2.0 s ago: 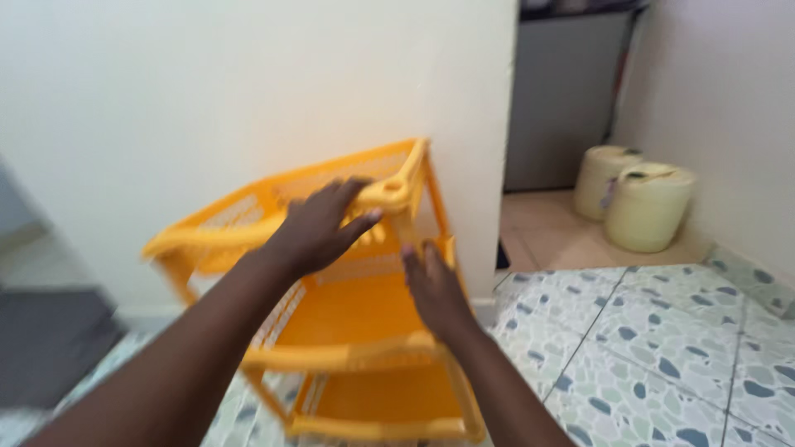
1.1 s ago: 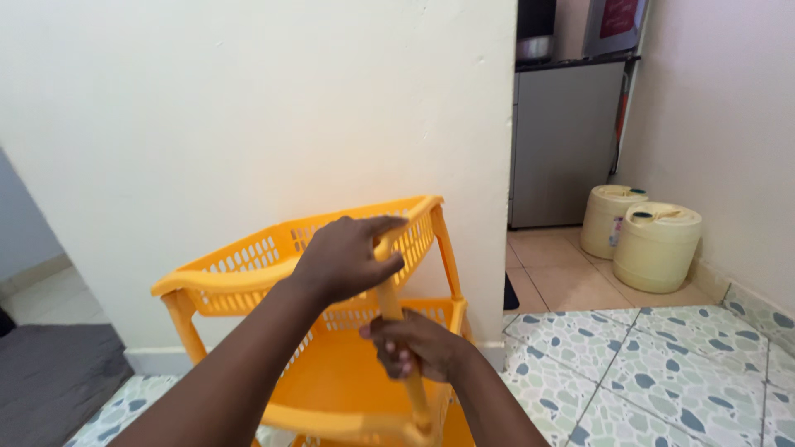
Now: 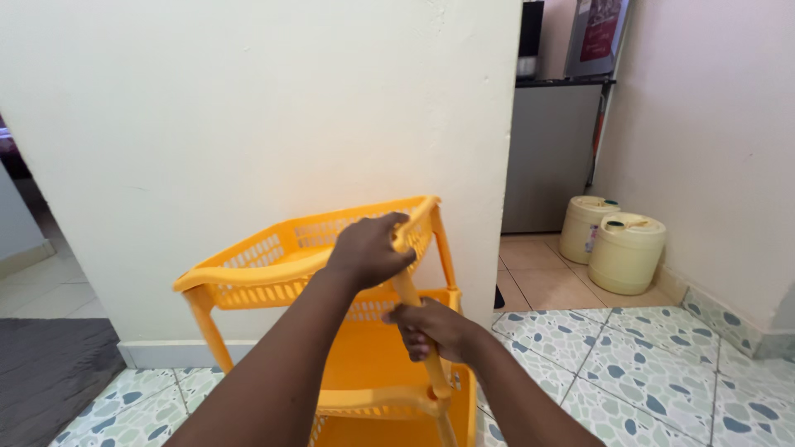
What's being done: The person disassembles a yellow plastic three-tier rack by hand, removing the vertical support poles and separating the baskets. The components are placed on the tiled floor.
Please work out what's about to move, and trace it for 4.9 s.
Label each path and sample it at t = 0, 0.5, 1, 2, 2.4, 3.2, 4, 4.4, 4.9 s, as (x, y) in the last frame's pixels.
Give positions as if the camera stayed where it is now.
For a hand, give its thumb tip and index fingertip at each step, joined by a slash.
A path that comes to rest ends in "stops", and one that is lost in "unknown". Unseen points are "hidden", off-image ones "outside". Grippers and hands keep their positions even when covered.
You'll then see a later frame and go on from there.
yellow plastic three-tier rack: (342, 335) (323, 323) (346, 330) (436, 324) (441, 325) (448, 337) (463, 333) (465, 327) (448, 344)
yellow plastic support pole: (422, 329) (450, 372) (440, 292) (423, 368) (345, 371) (343, 370) (354, 356) (364, 358) (351, 373)
yellow plastic support pole: (214, 338) (214, 338) (214, 338) (331, 343) (347, 352) (352, 354) (350, 344) (355, 327) (330, 340)
left hand: (411, 252)/(404, 219) (367, 231)/(348, 198) (409, 282)/(402, 215) (341, 283)/(315, 284) (367, 293)/(356, 246) (364, 280)/(366, 262) (370, 259)/(358, 248) (374, 266)/(367, 259) (345, 259)/(343, 241)
right hand: (387, 318)/(408, 321) (425, 363)/(442, 370) (419, 238)/(417, 260) (410, 335)/(404, 332) (319, 364)/(335, 335) (324, 356)/(342, 333) (334, 324)/(333, 327) (351, 312)/(345, 332) (319, 360)/(333, 342)

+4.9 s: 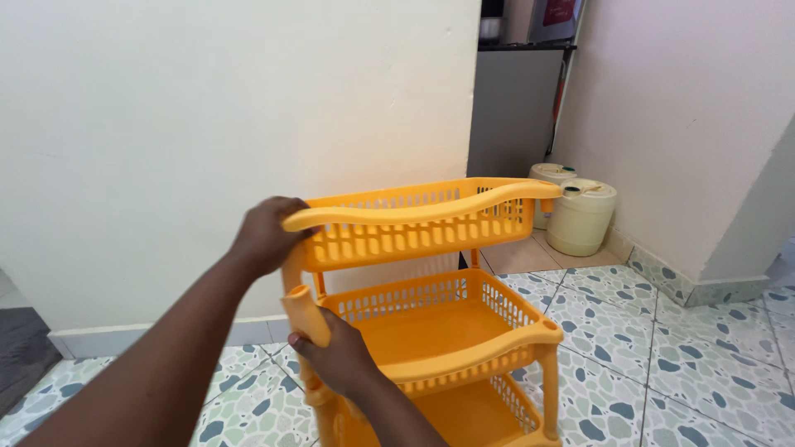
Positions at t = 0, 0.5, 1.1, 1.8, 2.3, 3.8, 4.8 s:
yellow plastic three-tier rack: (422, 313) (402, 318) (398, 303) (405, 296) (409, 301) (406, 295) (404, 285)
yellow plastic support pole: (325, 348) (312, 278) (282, 249) (300, 229) (292, 231) (302, 235) (308, 226)
yellow plastic support pole: (302, 317) (259, 314) (259, 311) (279, 304) (272, 304) (275, 301) (268, 278)
left hand: (314, 233)/(310, 214) (272, 252)/(281, 264) (284, 280)/(274, 279) (275, 269)/(282, 301) (284, 286)/(266, 304) (306, 277)/(283, 279) (282, 245)/(278, 246)
right hand: (291, 337)/(305, 318) (287, 278)/(287, 214) (242, 250)/(267, 226) (247, 241)/(264, 228) (240, 241)/(265, 220) (255, 241)/(269, 231) (264, 228)/(267, 223)

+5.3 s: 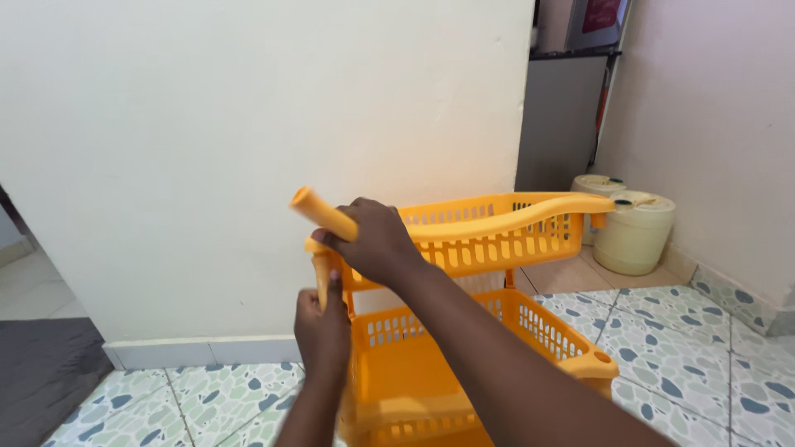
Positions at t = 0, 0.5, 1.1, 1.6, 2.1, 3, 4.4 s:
yellow plastic three-tier rack: (460, 323) (469, 323) (458, 328) (463, 327) (461, 328) (468, 327) (516, 318)
yellow plastic support pole: (354, 232) (388, 333) (356, 342) (335, 388) (340, 386) (349, 414) (277, 284)
yellow plastic support pole: (330, 323) (361, 367) (340, 359) (333, 350) (335, 345) (330, 406) (238, 276)
left hand: (337, 272)/(335, 302) (330, 311)/(341, 319) (336, 219)/(342, 235) (367, 243)/(342, 262) (376, 242)/(347, 265) (377, 220)/(333, 247) (295, 282)/(315, 263)
right hand: (318, 235)/(327, 226) (351, 295)/(359, 299) (324, 322)/(354, 298) (310, 353)/(313, 369) (319, 361)/(322, 369) (310, 401)/(314, 427) (264, 296)/(330, 264)

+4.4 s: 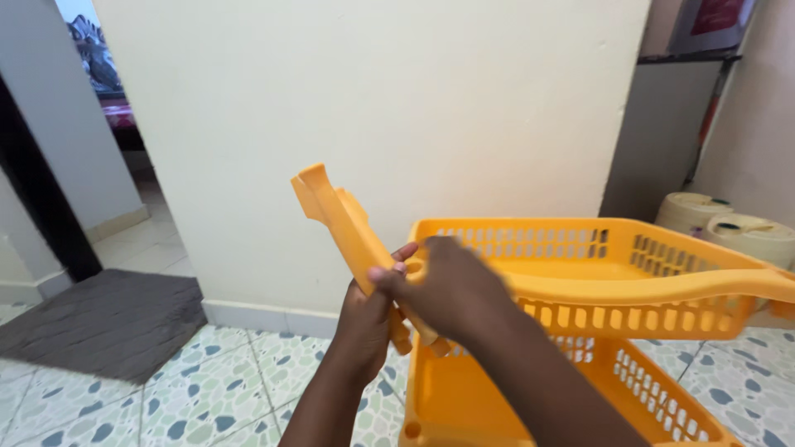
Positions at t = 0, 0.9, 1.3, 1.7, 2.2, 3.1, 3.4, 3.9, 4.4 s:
yellow plastic three-tier rack: (584, 341) (525, 325) (507, 348) (507, 348) (507, 348) (487, 326) (489, 334) (447, 329) (404, 337)
yellow plastic support pole: (379, 267) (318, 361) outside outside outside outside stops
yellow plastic support pole: (354, 255) (313, 359) outside outside outside outside stops
yellow plastic support pole: hidden hidden hidden hidden hidden hidden hidden (612, 332) (573, 383)
left hand: (394, 267)/(408, 254) (338, 364)/(332, 371) outside outside outside (461, 310)/(458, 267) (414, 295)/(430, 279) (522, 265)/(489, 273) (557, 342)/(547, 322)
right hand: (372, 275)/(422, 257) (428, 315)/(436, 280) outside outside outside (591, 267)/(629, 234) (614, 320)/(635, 306) (494, 401)/(481, 366) (569, 422)/(561, 412)

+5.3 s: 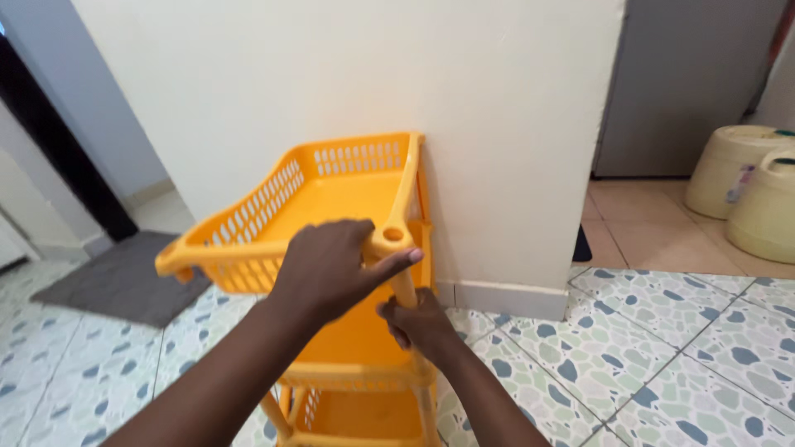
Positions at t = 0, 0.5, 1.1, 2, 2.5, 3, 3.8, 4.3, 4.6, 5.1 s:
yellow plastic support pole: (411, 304) (400, 308) (412, 310) (434, 315) (454, 309) (484, 291) (420, 314) (422, 295) (392, 243) (287, 200)
left hand: (413, 260)/(361, 257) (400, 235)/(364, 228) (428, 251)/(397, 221) (360, 230)/(344, 197) (421, 288)/(424, 222) (415, 280)/(426, 232) (439, 296)/(409, 254) (430, 292)/(394, 252) (430, 265)/(387, 239) (328, 177)/(360, 199)
right hand: (381, 304)/(393, 318) (369, 307)/(385, 313) (381, 290)/(391, 302) (414, 316)/(423, 339) (427, 317)/(441, 340) (466, 295)/(467, 319) (400, 323)/(405, 340) (404, 303)/(411, 313) (403, 265)/(413, 258) (341, 287)/(362, 218)

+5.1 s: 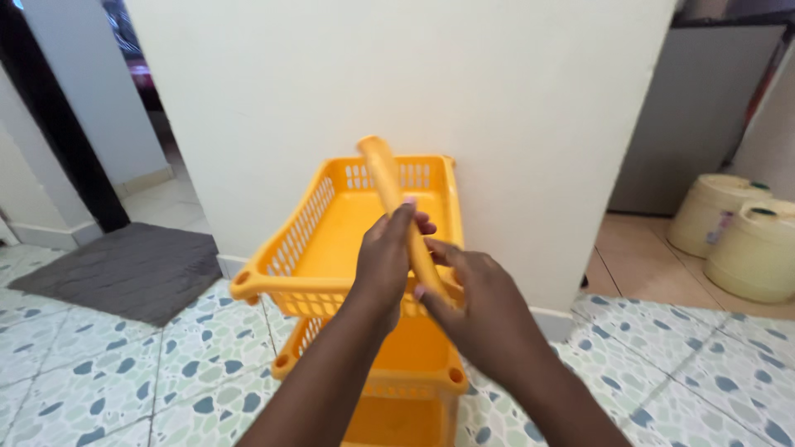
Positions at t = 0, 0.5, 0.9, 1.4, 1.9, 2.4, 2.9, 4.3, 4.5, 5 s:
yellow plastic three-tier rack: (360, 298) (400, 304) (400, 304) (400, 304) (400, 304) (394, 297) (468, 303) (429, 308) (426, 309) (422, 304)
yellow plastic support pole: (404, 217) (136, 297) (247, 435) (286, 419) stops
left hand: (410, 198)/(428, 218) (146, 267)/(187, 284) (275, 425)/(279, 430) (300, 422)/(281, 420) (254, 284)/(252, 283) (315, 259)/(286, 237) (350, 221)/(333, 218) (583, 266)/(533, 251) (577, 265)/(527, 248) (549, 266)/(501, 243)
right hand: (420, 294)/(435, 236) (259, 351)/(255, 314) outside outside/(286, 405) (352, 321)/(346, 304) (459, 288)/(472, 284) (347, 357)/(346, 319) (545, 302)/(546, 322) (547, 295)/(545, 316) (517, 317)/(533, 324)

